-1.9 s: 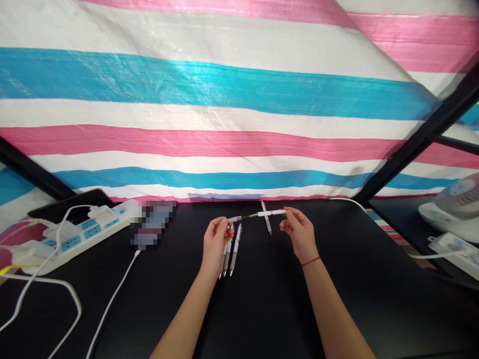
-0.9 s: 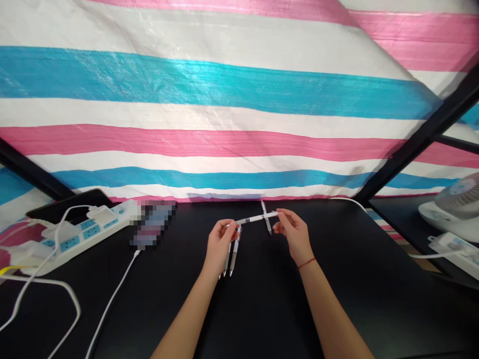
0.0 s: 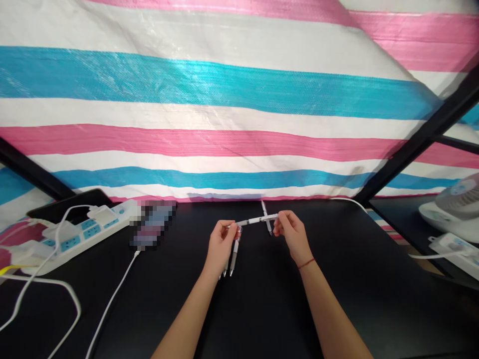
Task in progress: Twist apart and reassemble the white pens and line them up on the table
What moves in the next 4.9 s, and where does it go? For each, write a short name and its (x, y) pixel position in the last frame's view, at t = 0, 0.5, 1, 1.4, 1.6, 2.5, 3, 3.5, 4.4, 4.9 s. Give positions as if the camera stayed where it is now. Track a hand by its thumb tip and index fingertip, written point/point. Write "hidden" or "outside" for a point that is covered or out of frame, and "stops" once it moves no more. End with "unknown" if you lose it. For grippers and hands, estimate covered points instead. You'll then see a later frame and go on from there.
white pen with grey grip: (254, 220) (253, 221) (252, 218) (252, 221) (252, 221) (252, 223) (252, 223) (252, 223) (261, 236) (262, 239)
left hand: (236, 225)/(235, 225) (232, 223)/(233, 224) (232, 223)/(232, 225) (231, 223)/(231, 225) (231, 223)/(231, 226) (232, 222)/(231, 226) (232, 223)/(232, 229) (233, 224)/(232, 230) (262, 245)/(265, 241) (265, 248)/(264, 248)
right hand: (281, 213)/(278, 218) (279, 214)/(276, 218) (278, 216)/(277, 214) (276, 216)/(275, 219) (278, 215)/(276, 225) (275, 218)/(273, 224) (276, 217)/(275, 218) (273, 218)/(273, 219) (268, 224)/(268, 212) (264, 226)/(266, 212)

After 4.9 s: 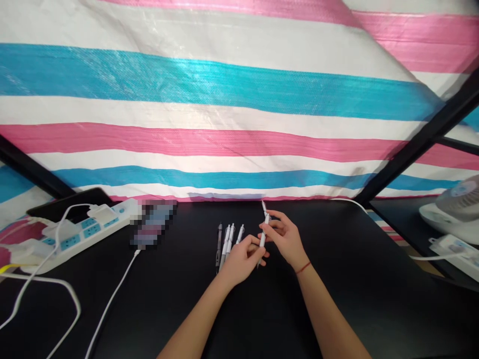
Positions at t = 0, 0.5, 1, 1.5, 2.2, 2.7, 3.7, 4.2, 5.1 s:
white pen with grey grip: (263, 239) (263, 240) (265, 243) (264, 243) (263, 242) (263, 242) (264, 242) (262, 238) (271, 208)
left hand: (266, 248)/(264, 248) (266, 247)/(265, 249) (268, 250)/(266, 251) (268, 249)/(266, 250) (267, 249)/(267, 249) (267, 250)/(268, 249) (266, 250)/(267, 249) (264, 247)/(265, 245) (245, 231)/(244, 224)
right hand: (265, 226)/(266, 212) (266, 225)/(270, 214) (265, 226)/(267, 215) (264, 226)/(266, 216) (266, 225)/(268, 214) (265, 225)/(268, 214) (267, 225)/(269, 215) (266, 224)/(272, 208) (272, 223)/(270, 222)

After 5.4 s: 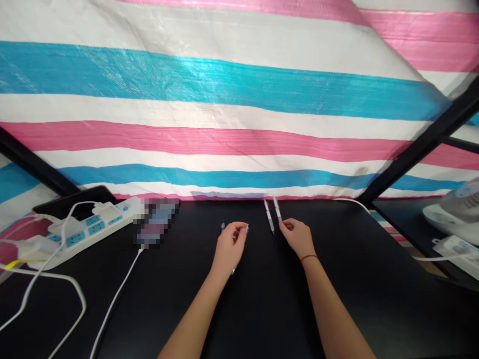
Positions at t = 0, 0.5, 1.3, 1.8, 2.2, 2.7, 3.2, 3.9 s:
white pen with grey grip: (244, 235) (244, 235) (257, 231) (256, 230) (258, 223) stops
left hand: (246, 229)/(248, 227) (245, 240)/(240, 241) (253, 238)/(255, 237) (247, 232)/(250, 242) (244, 227)/(246, 224) stops
right hand: (282, 224)/(281, 227) (278, 223)/(277, 228) (274, 219)/(273, 225) (272, 221)/(272, 225) (280, 216)/(279, 217) (282, 214)/(281, 217) (281, 213)/(284, 229) (284, 214)/(283, 224)

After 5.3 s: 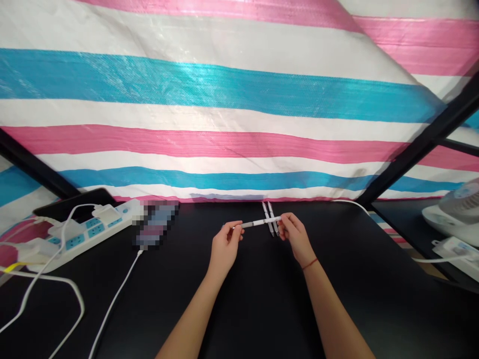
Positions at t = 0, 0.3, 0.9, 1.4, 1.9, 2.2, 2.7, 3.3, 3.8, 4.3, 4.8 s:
white pen with grey grip: (256, 222) (257, 224) (255, 223) (253, 223) (254, 222) (254, 223) (254, 223) (258, 213) (259, 212) (260, 215) (259, 219)
left hand: (240, 227)/(242, 223) (241, 227)/(243, 224) (238, 226)/(241, 222) (236, 224)/(239, 223) (235, 223)/(239, 224) (237, 223)/(239, 224) (235, 223)/(239, 224) (227, 219)/(231, 223) (226, 219)/(229, 225) (227, 220)/(230, 224) (230, 221)/(234, 224)
right hand: (282, 216)/(282, 222) (282, 215)/(283, 229) (282, 216)/(283, 228) (278, 219)/(276, 227) (276, 221)/(274, 219) (276, 220)/(276, 223) (277, 220)/(275, 222) (292, 213)/(288, 211) (294, 212)/(289, 210) (296, 212)/(290, 209) (292, 213)/(287, 211)

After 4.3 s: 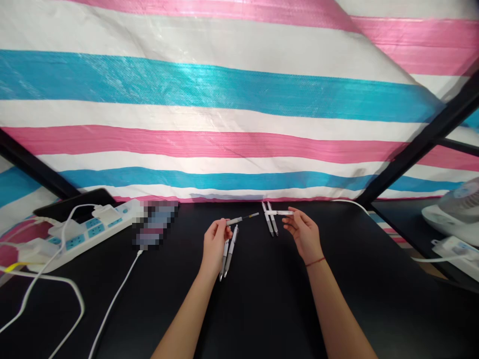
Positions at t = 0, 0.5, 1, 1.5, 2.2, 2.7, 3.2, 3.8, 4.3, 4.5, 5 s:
white pen with grey grip: (259, 214) (259, 219) (257, 222) (254, 223) (252, 221) (253, 222) stops
right hand: (295, 212)/(290, 209) (291, 213)/(286, 211) (285, 214)/(279, 213) (280, 216)/(276, 224) (278, 217)/(278, 215) (276, 219)/(276, 219) (276, 219)/(275, 224) (277, 218)/(275, 222) (277, 218)/(275, 218) (276, 219)/(275, 223) (278, 218)/(276, 224)

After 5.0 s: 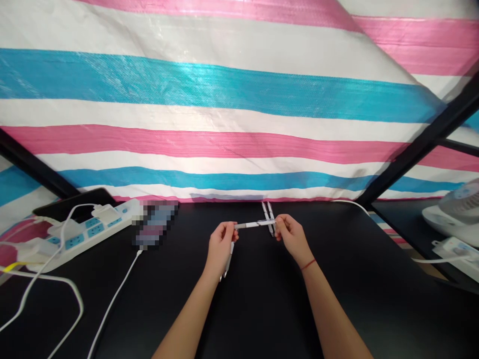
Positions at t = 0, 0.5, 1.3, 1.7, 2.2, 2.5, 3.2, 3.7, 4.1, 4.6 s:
white pen with grey grip: (254, 224) (256, 222) (264, 236) (265, 240) stops
left hand: (234, 223)/(238, 225) (238, 225)/(242, 226) (263, 246)/(266, 239) (269, 249)/(270, 246) (267, 249)/(269, 247) stops
right hand: (278, 218)/(276, 224) (282, 216)/(279, 215) (270, 222)/(274, 212) (268, 225)/(270, 213) stops

